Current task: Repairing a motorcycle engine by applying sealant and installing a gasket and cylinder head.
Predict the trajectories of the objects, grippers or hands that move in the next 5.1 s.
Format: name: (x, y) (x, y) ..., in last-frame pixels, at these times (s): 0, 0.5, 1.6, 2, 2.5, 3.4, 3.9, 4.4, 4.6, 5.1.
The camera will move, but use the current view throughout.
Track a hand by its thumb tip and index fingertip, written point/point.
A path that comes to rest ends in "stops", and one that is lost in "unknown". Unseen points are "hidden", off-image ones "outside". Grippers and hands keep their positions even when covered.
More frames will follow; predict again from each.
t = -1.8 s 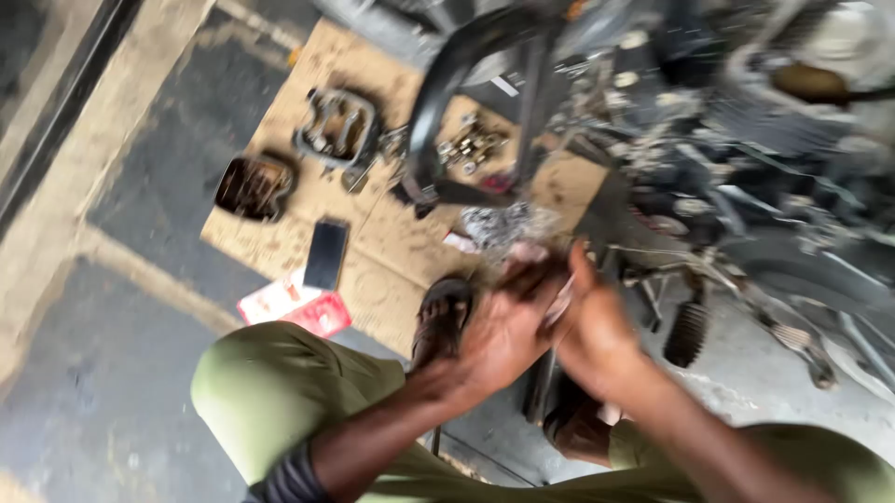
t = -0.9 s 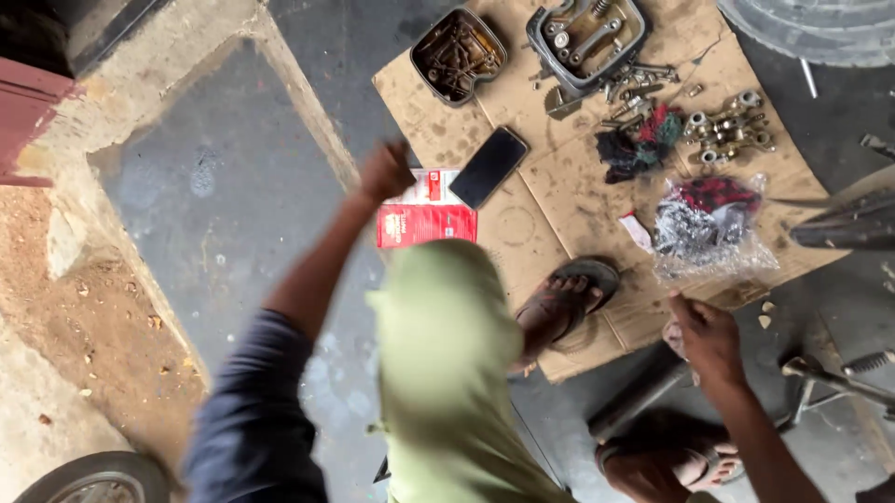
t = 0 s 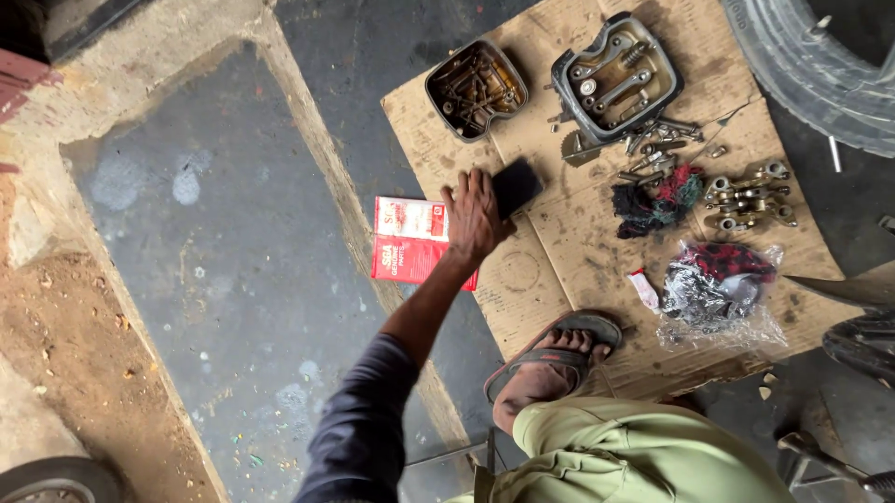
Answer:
black smartphone: (509, 190) (488, 89) (455, 113) stops
red and white parts packet: (417, 242) (417, 242) (386, 260) (434, 294) (484, 285) (477, 238) (391, 217) (375, 208) stops
silver cylinder head gasket: hidden hidden hidden hidden hidden hidden (632, 295) (635, 331) (630, 350) (663, 384)
left hand: (512, 229)/(481, 172) (499, 138)/(461, 70) (427, 273)/(425, 263) (455, 315)/(453, 309) (454, 315)/(447, 303) (483, 278)/(476, 271) (386, 250)/(378, 247) (626, 425)/(633, 351) (621, 358)/(614, 332) (685, 419)/(684, 407)
right hand: (700, 433)/(695, 436) (706, 422)/(704, 420) (516, 295)/(520, 283) (475, 303)/(473, 294) (512, 295)/(503, 268) (509, 272)/(518, 267) (673, 319)/(668, 318) (672, 351)/(672, 353) (668, 322)/(664, 317) (633, 349)/(636, 336)

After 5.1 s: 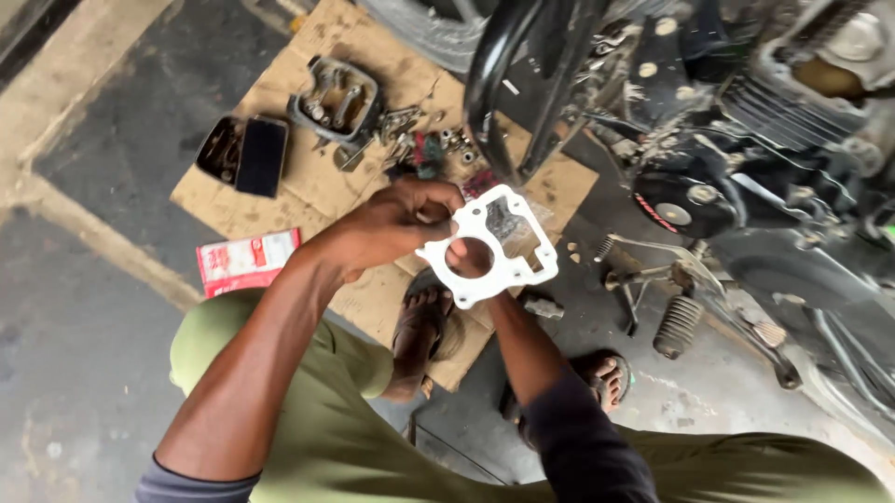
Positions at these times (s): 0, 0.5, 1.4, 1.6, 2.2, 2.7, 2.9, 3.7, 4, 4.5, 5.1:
silver cylinder head gasket: (489, 247) (588, 267) (713, 243) (723, 230) hidden hidden hidden hidden (733, 252) (739, 232) (728, 282)
small red and white sealant tube: hidden hidden hidden hidden hidden hidden hidden (677, 302) (709, 296) (715, 270) (699, 277)
pink stained rag: hidden (601, 307) (427, 231) stops
left hand: (464, 235)/(464, 230) (598, 259)/(609, 258) (689, 259)/(716, 243) (697, 225)/(721, 201) (412, 205)/(409, 207) (444, 229)/(451, 223) (467, 274)/(481, 268) (696, 322)/(693, 306) (725, 311)/(725, 299) (715, 290)/(722, 282) (733, 294)/(731, 289)
right hand: (485, 251)/(483, 242) (605, 275)/(608, 265) (792, 277)/(746, 257) (615, 307)/(600, 304) (441, 261)/(450, 225) (463, 259)/(466, 235) (484, 292)/(482, 287) (737, 275)/(744, 321) (754, 269)/(748, 308) (797, 264)/(766, 299) (782, 267)/(751, 298)

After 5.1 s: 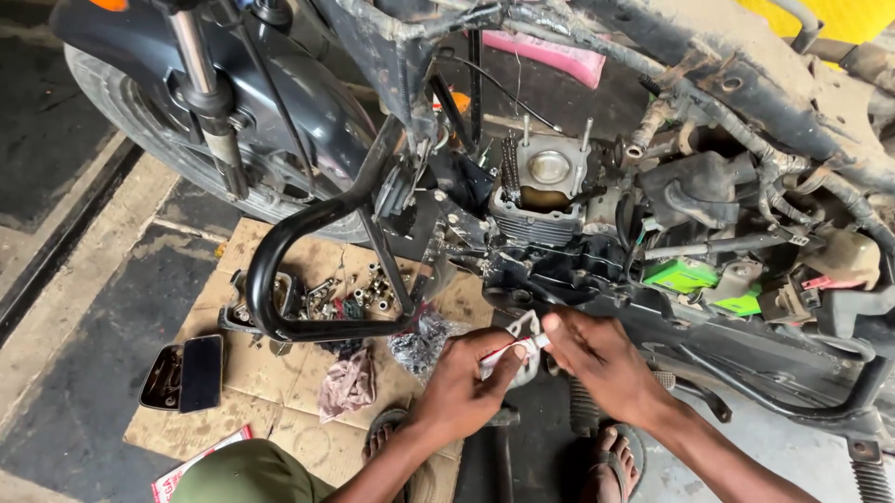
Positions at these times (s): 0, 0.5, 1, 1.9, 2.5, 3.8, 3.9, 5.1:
silver cylinder head gasket: (520, 349) (524, 340) (518, 305) (521, 375) (533, 383) stops
small red and white sealant tube: (512, 351) (513, 345) (515, 338) (521, 326) (526, 334) (518, 343) (518, 343) (511, 339)
left hand: (523, 358)/(529, 353) (527, 346)/(531, 343) (523, 336)/(522, 337) (526, 344)/(539, 335) (531, 354)/(542, 349) (523, 338)/(533, 372) (522, 339)/(533, 372) (509, 326)/(527, 358)
right hand: (546, 325)/(553, 355) (542, 318)/(549, 335) (549, 314)/(547, 335) (536, 335)/(530, 320) (539, 341)/(531, 319) (532, 347)/(524, 320) (531, 347)/(523, 321) (532, 351)/(521, 311)

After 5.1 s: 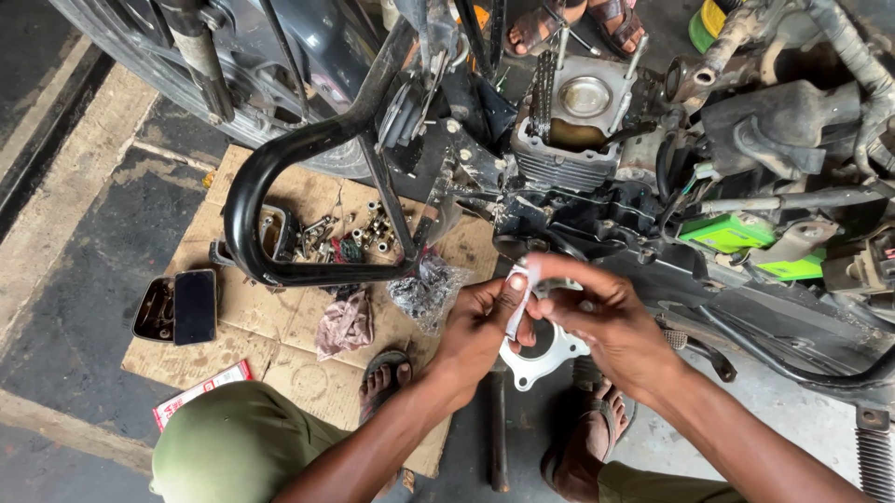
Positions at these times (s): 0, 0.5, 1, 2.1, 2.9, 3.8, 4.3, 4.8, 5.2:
silver cylinder head gasket: (540, 347) (532, 302) (522, 278) (511, 274) (520, 271) (518, 311) (513, 261) (509, 361) (525, 374)
left hand: (520, 281)/(536, 316) (531, 312)/(528, 310) (527, 318)/(516, 313) (540, 313)/(516, 304) (539, 308)/(528, 295) (522, 308)/(532, 289) (526, 304)/(519, 291) (520, 324)/(536, 304) (538, 317)/(532, 334)
right hand: (544, 309)/(534, 265) (580, 279)/(599, 216) (561, 300)/(587, 224) (559, 291)/(569, 241) (553, 284)/(572, 241) (554, 292)/(576, 233) (555, 284)/(567, 245) (565, 296)/(587, 256) (560, 302)/(590, 255)

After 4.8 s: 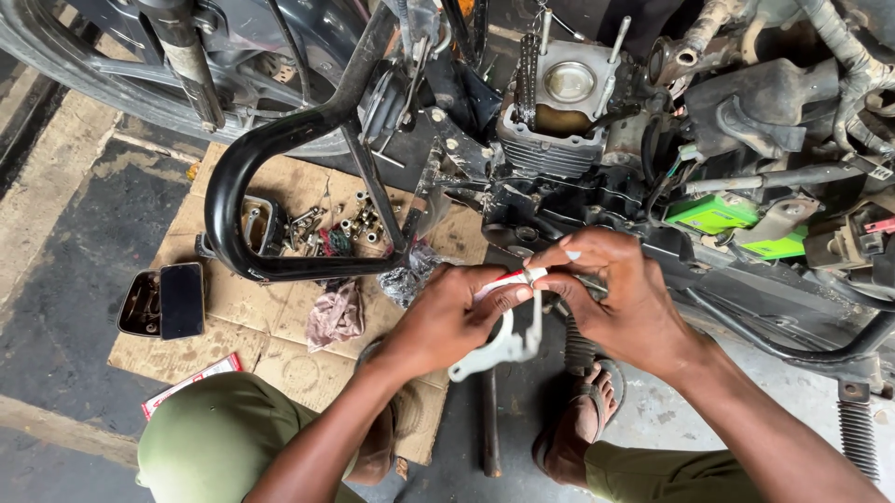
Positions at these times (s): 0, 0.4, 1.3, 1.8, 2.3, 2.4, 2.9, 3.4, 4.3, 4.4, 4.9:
silver cylinder head gasket: (499, 347) (515, 358) (511, 267) (490, 255) (527, 276) (526, 274) (454, 271) (510, 297) (504, 282) (506, 284) (513, 294)
small red and white sealant tube: (508, 282) (508, 286) (515, 282) (510, 304) (510, 310) stops
left hand: (509, 309)/(525, 289) (527, 301)/(521, 319) (501, 305)/(520, 281) (473, 312)/(484, 299) (413, 313)/(386, 311) (408, 314)/(394, 301) (425, 271)/(445, 221) (496, 293)/(509, 282) (482, 276)/(489, 265) (485, 277)/(492, 267) (505, 285)/(513, 276)
right hand: (553, 280)/(574, 239) (548, 286)/(578, 237) (538, 277)/(543, 215) (516, 290)/(516, 228) (553, 290)/(538, 254) (554, 285)/(543, 253) (597, 236)/(581, 242) (549, 294)/(554, 250) (582, 274)/(578, 257) (579, 270)/(577, 257) (543, 295)/(547, 266)

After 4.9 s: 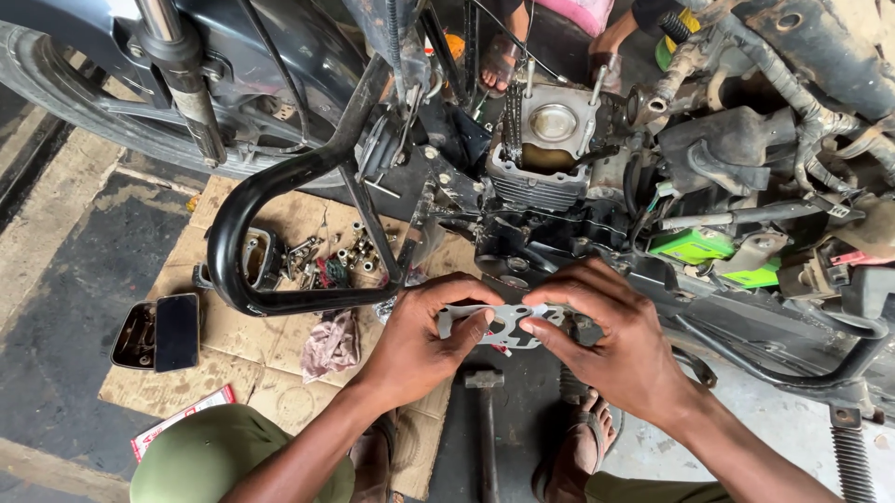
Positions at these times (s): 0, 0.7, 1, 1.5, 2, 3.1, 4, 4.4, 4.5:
silver cylinder head gasket: (501, 326) (507, 323) (512, 320) (513, 327) (514, 326) (519, 315) (516, 305) (509, 299) (509, 299)
left hand: (493, 317)/(500, 308) (470, 333)/(491, 326) (468, 325)/(475, 321) (476, 325)/(482, 325) (483, 324)/(486, 323) (487, 308)/(488, 321) (476, 300)/(475, 311) (469, 292)/(467, 304) (468, 292)/(466, 304)
right hand: (529, 327)/(532, 299) (526, 328)/(523, 313) (549, 318)/(540, 307) (551, 314)/(545, 297) (539, 319)/(537, 296) (537, 301)/(539, 287) (570, 286)/(568, 268) (564, 297)/(563, 271) (556, 304)/(557, 278)

